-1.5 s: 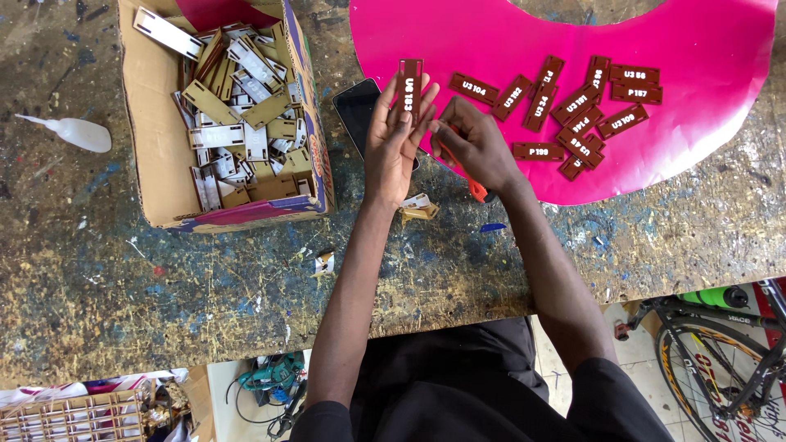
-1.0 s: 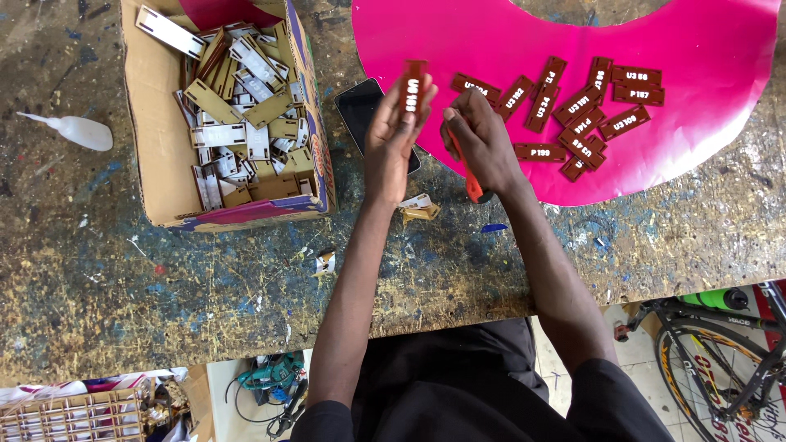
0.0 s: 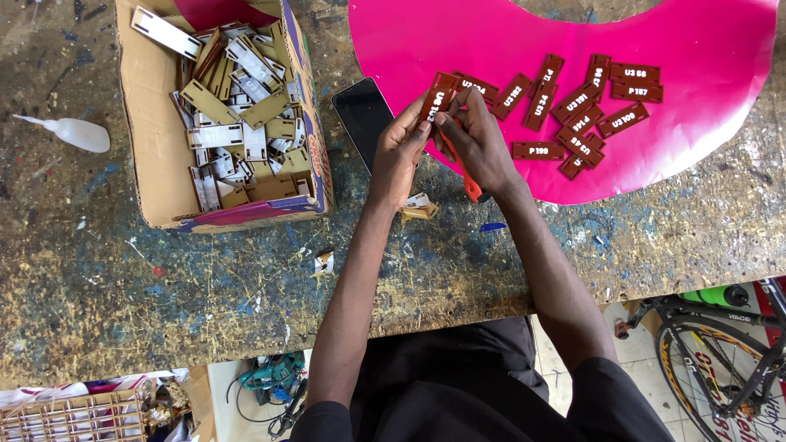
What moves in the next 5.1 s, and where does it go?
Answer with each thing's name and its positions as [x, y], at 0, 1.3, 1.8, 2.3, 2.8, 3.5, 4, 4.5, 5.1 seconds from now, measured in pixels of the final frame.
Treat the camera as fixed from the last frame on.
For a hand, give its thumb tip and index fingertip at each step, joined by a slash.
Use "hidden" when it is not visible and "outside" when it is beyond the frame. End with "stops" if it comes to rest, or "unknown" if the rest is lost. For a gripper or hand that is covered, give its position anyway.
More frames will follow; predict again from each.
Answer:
brown tag labeled U3 183: [437, 103] [437, 105] [436, 106] [439, 107] [437, 105] [442, 105] [439, 104] [426, 106] [413, 109]
left hand: [435, 124]/[436, 88] [436, 123]/[439, 89] [432, 124]/[435, 90] [435, 125]/[439, 92] [435, 122]/[438, 89] [436, 123]/[438, 88] [435, 124]/[438, 91] [421, 123]/[423, 91] [416, 146]/[413, 81]

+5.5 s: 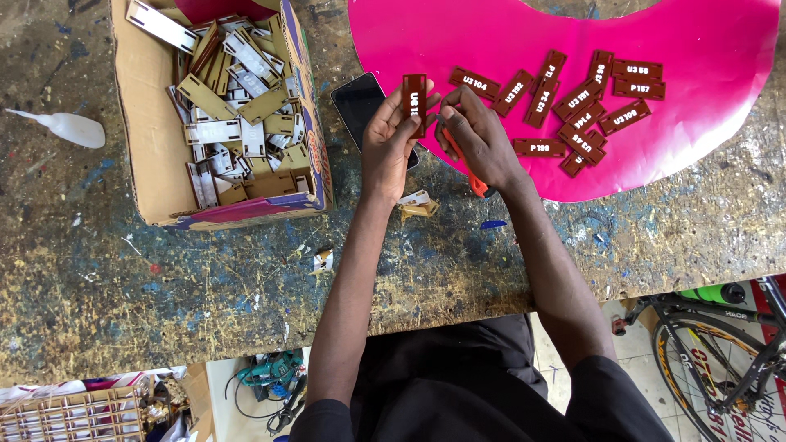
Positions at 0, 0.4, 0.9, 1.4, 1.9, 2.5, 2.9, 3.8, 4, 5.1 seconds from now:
brown tag labeled U3 183: [414, 107] [416, 107] [423, 111] [429, 116] [429, 118] [431, 119] [435, 121] [406, 105] [405, 103] [421, 100]
orange utility knife: [459, 153] [459, 154] [457, 155] [459, 155] [459, 157] [464, 155] [471, 146] [475, 153] [474, 154] [481, 153]
left hand: [421, 116]/[416, 81] [422, 119]/[419, 81] [421, 119]/[417, 86] [423, 121]/[423, 87] [426, 121]/[429, 86] [428, 125]/[431, 87] [430, 136]/[439, 90] [407, 131]/[398, 78] [404, 148]/[395, 78] [418, 114]/[412, 90]
right hand: [442, 108]/[442, 123] [443, 109]/[440, 123] [439, 114]/[447, 118] [446, 111]/[445, 114] [443, 112]/[441, 116] [444, 114]/[450, 114] [440, 120]/[456, 114] [438, 129]/[434, 129] [429, 134]/[452, 150] [448, 115]/[448, 107]

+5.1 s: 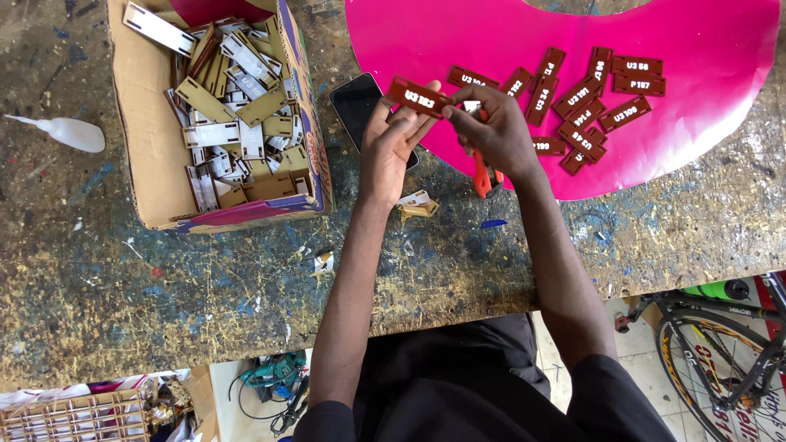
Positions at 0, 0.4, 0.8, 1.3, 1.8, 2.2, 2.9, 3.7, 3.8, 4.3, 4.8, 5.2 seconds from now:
brown tag labeled U3 183: [419, 99] [412, 98] [423, 93] [435, 95] stops
orange utility knife: [480, 152] [471, 147] [446, 160] [448, 152] stops
left hand: [416, 113]/[409, 90] [391, 102]/[404, 82] [412, 108]/[415, 83] [422, 109]/[427, 86] [424, 109]/[430, 84] [425, 106]/[432, 81] [426, 108]/[432, 81] [426, 112]/[433, 91] [424, 109]/[434, 95] [423, 102]/[433, 92] [424, 111]/[432, 88] [423, 111]/[433, 88]
right hand: [446, 115]/[446, 106] [471, 98]/[468, 99] [432, 109]/[431, 123] [436, 104]/[447, 114] [436, 105]/[450, 113] [440, 105]/[446, 106] [439, 105]/[446, 106] [438, 109]/[446, 109] [438, 107]/[448, 109] [436, 106]/[445, 108] [439, 105]/[450, 116] [438, 104]/[450, 116]

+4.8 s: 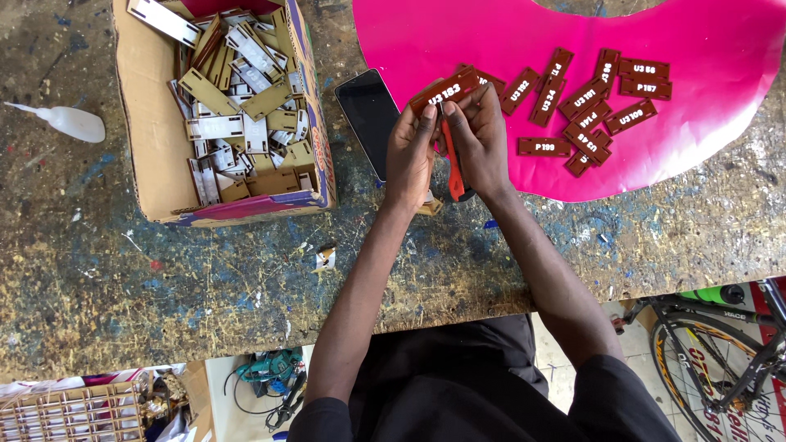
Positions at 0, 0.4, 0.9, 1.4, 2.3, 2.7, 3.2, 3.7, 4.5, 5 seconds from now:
brown tag labeled U3 183: [445, 93] [444, 93] [445, 94] [440, 93] [447, 101] [441, 99] [448, 103] [440, 105] [435, 102] [432, 109]
orange utility knife: [452, 151] [451, 151] [451, 152] [453, 150] [480, 148] stops
left hand: [432, 110]/[441, 86] [432, 109]/[441, 86] [433, 111]/[441, 91] [428, 108]/[436, 87] [443, 138]/[445, 89] [422, 109]/[437, 89] [435, 114]/[449, 89] [423, 112]/[437, 89] [426, 147]/[429, 90] [429, 114]/[433, 102]
right hand: [448, 104]/[458, 115] [447, 102]/[459, 115] [443, 104]/[453, 107] [445, 105]/[458, 115] [454, 97]/[465, 99] [454, 100]/[458, 102] [445, 104]/[460, 104] [438, 119]/[454, 105] [449, 102]/[448, 105] [448, 105]/[452, 116]

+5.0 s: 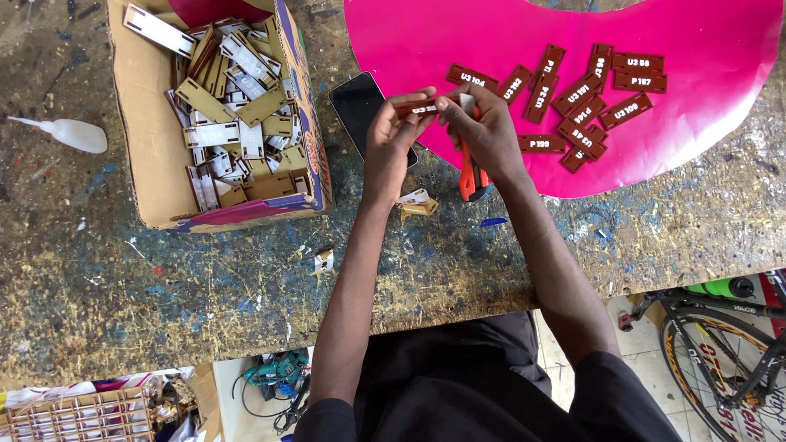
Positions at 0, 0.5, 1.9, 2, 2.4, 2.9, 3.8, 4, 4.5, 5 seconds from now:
brown tag labeled U3 183: [424, 108] [414, 94] [482, 99] stops
orange utility knife: [470, 149] [472, 150] [524, 138] [527, 138] [508, 148] [499, 170] [424, 165] [452, 150] [443, 165] [455, 166]
tan and white paper-covered tag: hidden hidden hidden hidden hidden hidden [360, 152] [440, 139] [390, 113] [370, 106]
left hand: [420, 114]/[423, 101] [397, 112]/[395, 115] [259, 110]/[240, 113] [263, 131]/[254, 119] [277, 114]/[272, 93] [288, 73]/[286, 63] [344, 147]/[348, 124] [425, 140]/[414, 106] [383, 116]/[367, 91] [371, 115]/[380, 81]
right hand: [438, 104]/[443, 114] [450, 96]/[443, 105] [514, 78]/[532, 90] [521, 77]/[531, 91] [495, 88]/[506, 101] [508, 114]/[505, 122] [418, 92]/[412, 103] [456, 80]/[446, 96] [409, 128]/[420, 122] [437, 113]/[440, 131]

